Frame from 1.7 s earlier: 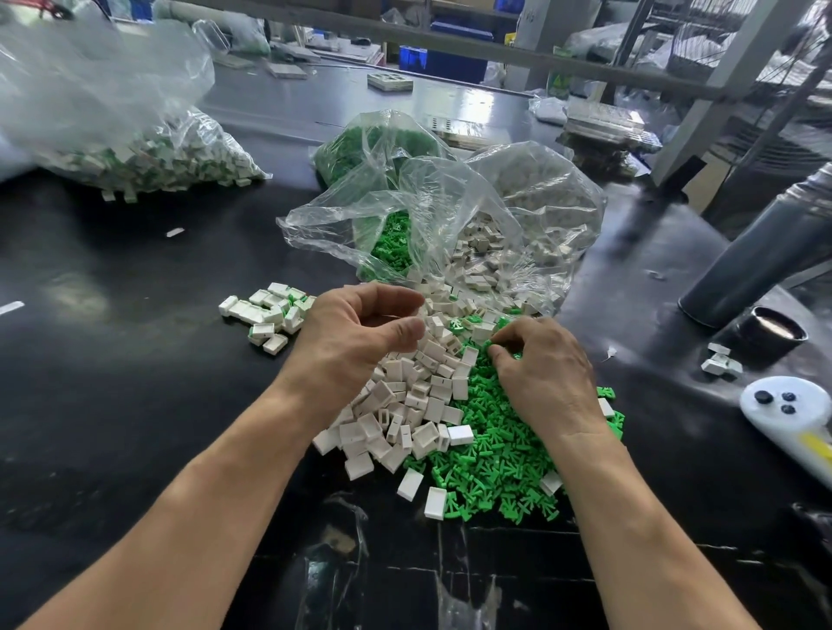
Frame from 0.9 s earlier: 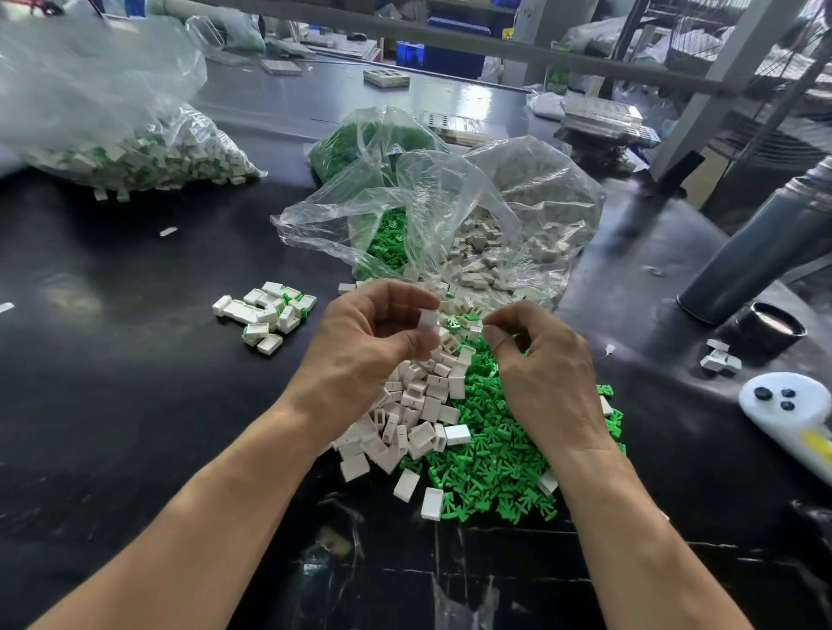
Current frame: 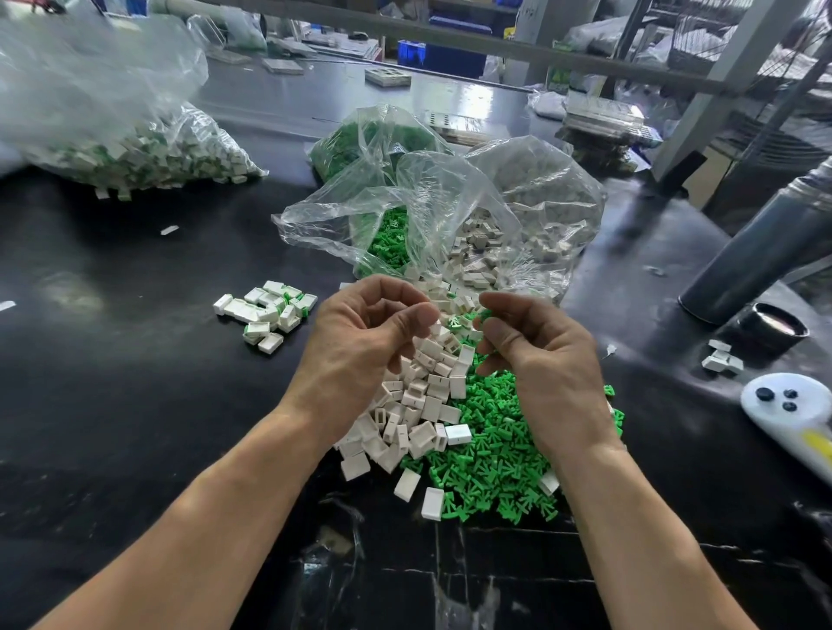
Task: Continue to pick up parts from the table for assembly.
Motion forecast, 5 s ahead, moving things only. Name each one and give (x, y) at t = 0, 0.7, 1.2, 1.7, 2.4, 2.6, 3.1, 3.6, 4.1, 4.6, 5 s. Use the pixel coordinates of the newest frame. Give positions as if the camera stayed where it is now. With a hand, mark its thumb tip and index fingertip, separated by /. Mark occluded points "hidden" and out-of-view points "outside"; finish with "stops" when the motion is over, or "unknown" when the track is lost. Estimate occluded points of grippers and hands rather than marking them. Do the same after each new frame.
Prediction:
white plastic housing: (433, 316) (440, 320) (442, 329) (442, 324) (442, 326) (439, 324) (441, 339) (441, 336) (462, 321) (486, 336) (487, 334)
small green plastic insert: (484, 314) (460, 318) (458, 322) (455, 321) (454, 325) (449, 326) (449, 340) (448, 338) (477, 321) (497, 338) (501, 335)
left hand: (435, 313)/(425, 310) (443, 339)/(447, 310) (452, 345)/(448, 320) (446, 333)/(449, 321) (440, 337)/(447, 324) (440, 334)/(446, 324) (430, 347)/(444, 336) (429, 343)/(445, 334) (466, 329)/(466, 319) (495, 345)/(492, 330) (491, 341)/(484, 330)
right hand: (487, 328)/(483, 303) (469, 320)/(465, 314) (464, 323)/(463, 326) (462, 326)/(462, 321) (457, 338)/(461, 328) (455, 336)/(457, 329) (452, 350)/(455, 353) (455, 346)/(452, 346) (506, 285)/(449, 344) (501, 297)/(450, 339) (507, 294)/(455, 337)

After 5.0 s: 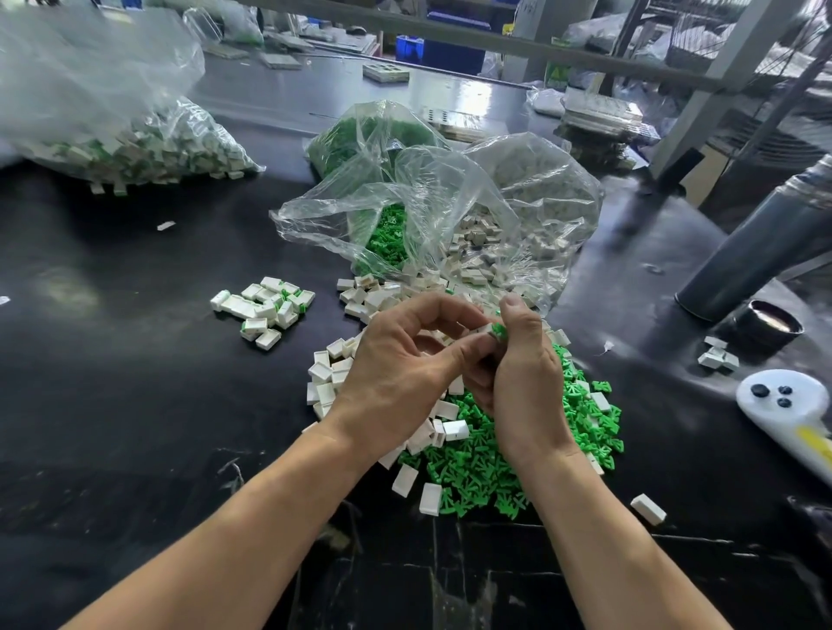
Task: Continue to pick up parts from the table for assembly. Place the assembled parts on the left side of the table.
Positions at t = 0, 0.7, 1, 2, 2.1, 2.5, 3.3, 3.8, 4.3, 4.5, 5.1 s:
white plastic housing: (484, 330) (484, 332) (480, 331) (420, 308) hidden hidden hidden hidden hidden hidden hidden
white plastic housing: hidden hidden hidden hidden hidden hidden hidden hidden (399, 306) (417, 315) (443, 325)
left hand: (489, 337)/(481, 326) (487, 338)/(482, 329) (485, 337)/(482, 330) (429, 317)/(426, 300) (390, 310)/(387, 296) (295, 303)/(295, 292) (347, 341)/(344, 333) (359, 319)/(360, 310) (407, 318)/(398, 306) (426, 327)/(419, 315) (452, 339)/(450, 328)
right hand: (504, 290)/(452, 333) (501, 302)/(450, 340) (497, 300)/(439, 336) (478, 309)/(474, 317) (491, 311)/(488, 321) (501, 316)/(501, 333) (490, 343)/(496, 337) (471, 358)/(475, 349) (467, 331)/(470, 315) (470, 326)/(470, 311) (464, 322)/(463, 315)

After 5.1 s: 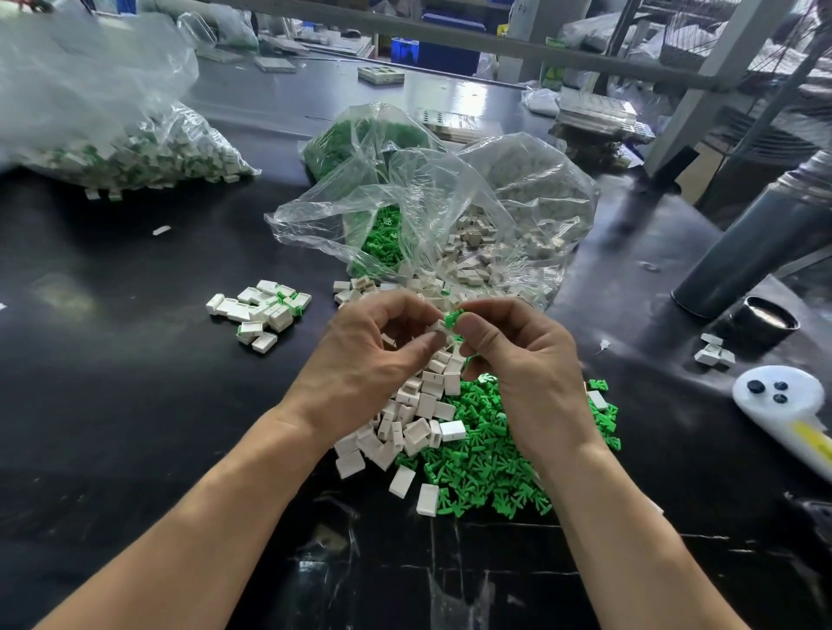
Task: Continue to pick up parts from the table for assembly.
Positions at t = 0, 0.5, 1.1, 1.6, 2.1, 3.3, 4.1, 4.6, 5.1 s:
white plastic housing: (438, 326) (436, 320) (428, 327) (427, 333) (431, 318) (473, 333) (471, 331) (446, 314) hidden
small green plastic insert: (451, 318) (448, 319) (440, 327) (436, 334) (444, 319) hidden hidden (453, 312) hidden
left hand: (447, 339)/(446, 329) (439, 331)/(439, 316) (425, 341)/(435, 329) (425, 337)/(431, 330) (433, 331)/(436, 322) (478, 343)/(476, 336) (476, 342)/(473, 333) (457, 328)/(450, 316) (400, 315)/(396, 297)
right hand: (459, 323)/(458, 316) (454, 329)/(452, 323) (444, 340)/(445, 330) (441, 344)/(441, 338) (463, 319)/(451, 314) (491, 302)/(430, 323) (484, 299)/(427, 332) (458, 312)/(455, 312) (479, 308)/(474, 324)

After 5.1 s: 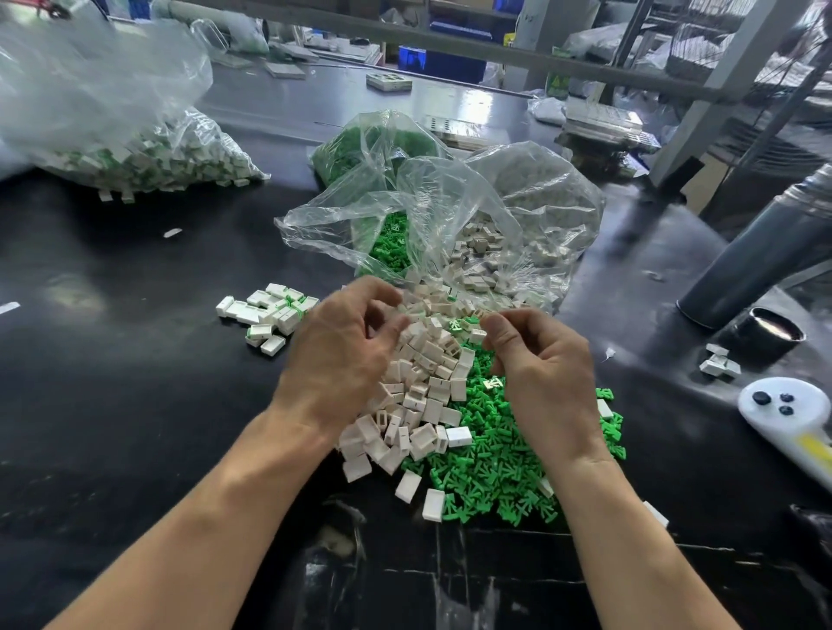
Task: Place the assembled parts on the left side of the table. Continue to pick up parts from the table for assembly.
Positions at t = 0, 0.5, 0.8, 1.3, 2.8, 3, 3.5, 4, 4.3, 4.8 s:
white plastic housing: hidden hidden hidden hidden (449, 318) (447, 320) (443, 329) (441, 334) stops
left hand: (409, 321)/(406, 303) (307, 298)/(290, 288) (352, 313)/(350, 317) (355, 336)/(369, 342) (446, 334)/(453, 313) (452, 335)/(451, 315) (459, 344)/(450, 323) (458, 349)/(449, 324) (453, 355)/(450, 330) (451, 350)/(453, 329)
right hand: (488, 315)/(483, 331) (503, 318)/(499, 334) (512, 324)/(512, 339) (496, 355)/(503, 346) (462, 334)/(459, 324) (463, 337)/(460, 323) (463, 337)/(466, 320) (459, 341)/(459, 328) (462, 347)/(456, 332) (462, 339)/(457, 352)

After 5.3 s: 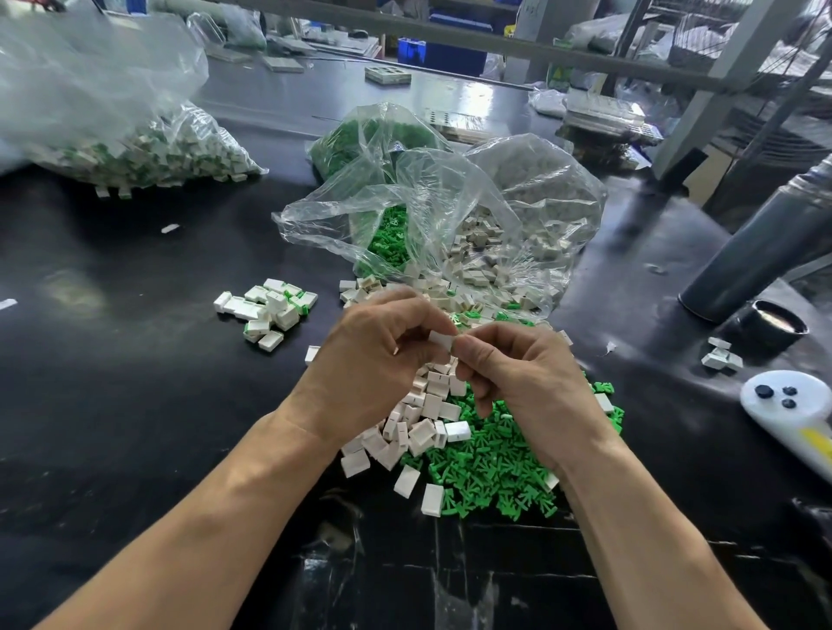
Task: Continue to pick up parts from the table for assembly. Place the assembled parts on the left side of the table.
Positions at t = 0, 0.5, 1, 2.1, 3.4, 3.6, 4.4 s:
white plastic housing: (441, 342) (446, 331) (446, 320) (475, 328) (438, 319) hidden hidden
left hand: (442, 350)/(453, 332) (448, 336)/(458, 322) (448, 329)/(453, 316) (478, 335)/(479, 330) (450, 331)/(449, 307) (373, 300)/(362, 284) (384, 298)/(383, 279)
right hand: (454, 343)/(450, 356) (460, 332)/(454, 346) (482, 300)/(458, 336) (486, 292)/(429, 309) (475, 309)/(470, 323) (480, 311)/(478, 329) (480, 318)/(478, 335)

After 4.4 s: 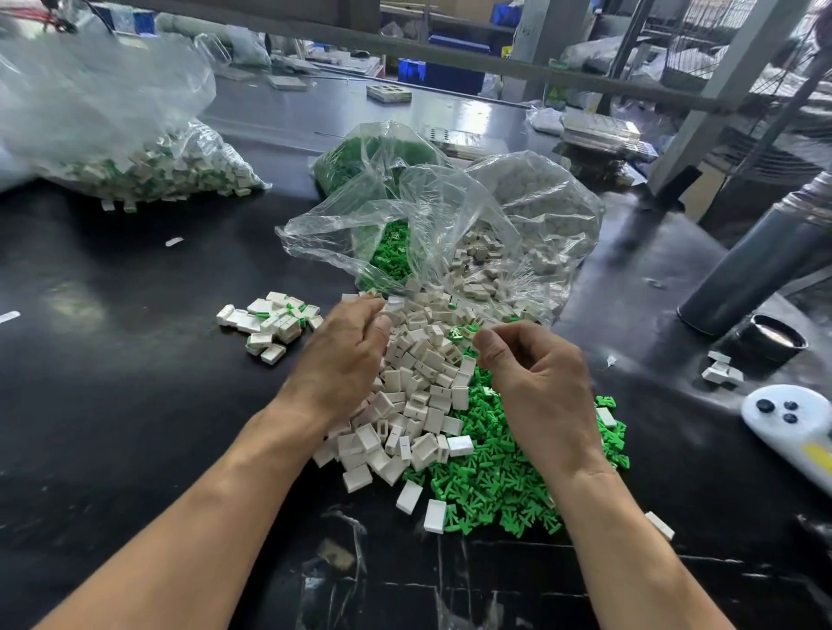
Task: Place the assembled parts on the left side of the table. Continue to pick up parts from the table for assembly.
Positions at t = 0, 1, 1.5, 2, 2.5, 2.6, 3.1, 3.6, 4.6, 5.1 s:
left hand: (386, 311)/(384, 292) (379, 266)/(403, 274) (414, 317)/(423, 299) (421, 349)/(434, 336) (428, 344)/(433, 330) (427, 338)/(432, 323) (454, 346)/(452, 319) (460, 356)/(451, 328) (457, 350)/(458, 328) (453, 344)/(456, 323)
right hand: (481, 331)/(479, 348) (482, 328)/(478, 344) (507, 346)/(504, 345) (484, 360)/(488, 347) (485, 360)/(486, 355) (483, 352)/(484, 342) (477, 328)/(476, 335) (481, 333)/(480, 322) (487, 327)/(490, 317) (469, 340)/(470, 329)

